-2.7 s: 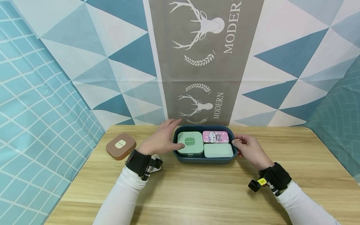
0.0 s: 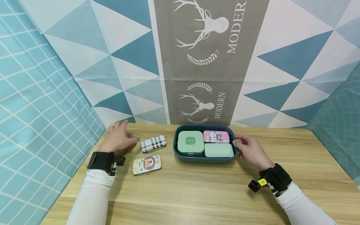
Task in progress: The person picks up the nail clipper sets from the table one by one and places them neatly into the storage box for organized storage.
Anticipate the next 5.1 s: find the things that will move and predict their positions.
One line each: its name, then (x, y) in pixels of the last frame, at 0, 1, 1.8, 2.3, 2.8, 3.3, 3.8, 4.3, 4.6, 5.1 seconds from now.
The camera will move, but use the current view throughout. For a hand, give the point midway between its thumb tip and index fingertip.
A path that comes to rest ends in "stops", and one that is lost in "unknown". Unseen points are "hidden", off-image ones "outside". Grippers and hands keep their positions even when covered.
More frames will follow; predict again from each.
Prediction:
brown square nail clipper case: (124, 149) (123, 143) (123, 143) (124, 143) (124, 143) (124, 143) (124, 142) (124, 142) (124, 141) (125, 139)
left hand: (129, 130) (124, 138) (123, 141) (123, 141) (123, 141) (123, 141) (122, 141) (122, 141) (122, 140) (122, 137)

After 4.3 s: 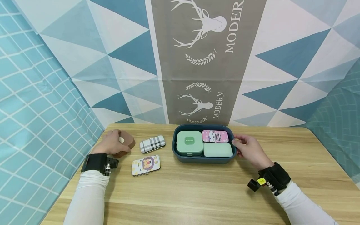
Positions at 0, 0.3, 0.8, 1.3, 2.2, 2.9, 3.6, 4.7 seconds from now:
brown square nail clipper case: (122, 142) (122, 142) (123, 139) (124, 137) (129, 134) (134, 131) (141, 130) (152, 127)
left hand: (121, 141) (120, 140) (121, 137) (123, 135) (127, 132) (132, 131) (139, 129) (151, 127)

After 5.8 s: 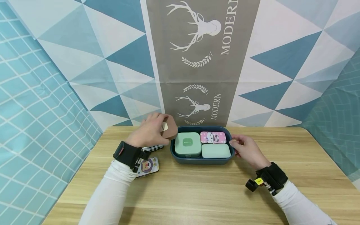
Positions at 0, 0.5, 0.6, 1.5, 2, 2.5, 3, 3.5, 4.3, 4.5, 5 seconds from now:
brown square nail clipper case: (165, 128) (172, 128) (174, 128) (186, 128) (191, 130) (198, 131) (203, 133) (207, 134) (213, 135) (214, 135) (217, 137)
left hand: (164, 129) (171, 130) (174, 130) (185, 130) (191, 131) (198, 133) (204, 135) (208, 136) (214, 137) (216, 137) (218, 139)

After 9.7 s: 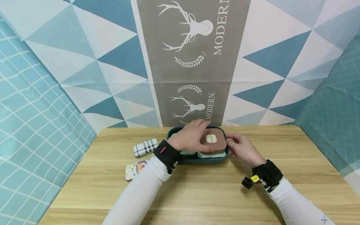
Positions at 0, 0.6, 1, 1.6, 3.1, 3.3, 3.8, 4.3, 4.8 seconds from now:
left hand: (209, 135) (200, 135) (195, 135) (186, 136) (170, 134) (167, 134) (160, 134) (154, 136) (150, 139)

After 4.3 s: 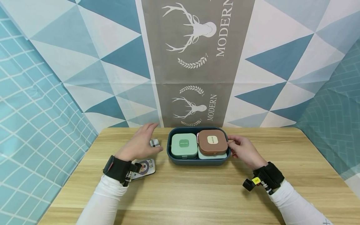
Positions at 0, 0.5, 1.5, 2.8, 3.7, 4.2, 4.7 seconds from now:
black and white plaid nail clipper case: (154, 143) (154, 143) (154, 143) (149, 145) (148, 143) (145, 142) (144, 142)
left hand: (156, 136) (152, 139) (148, 144) (148, 147) stops

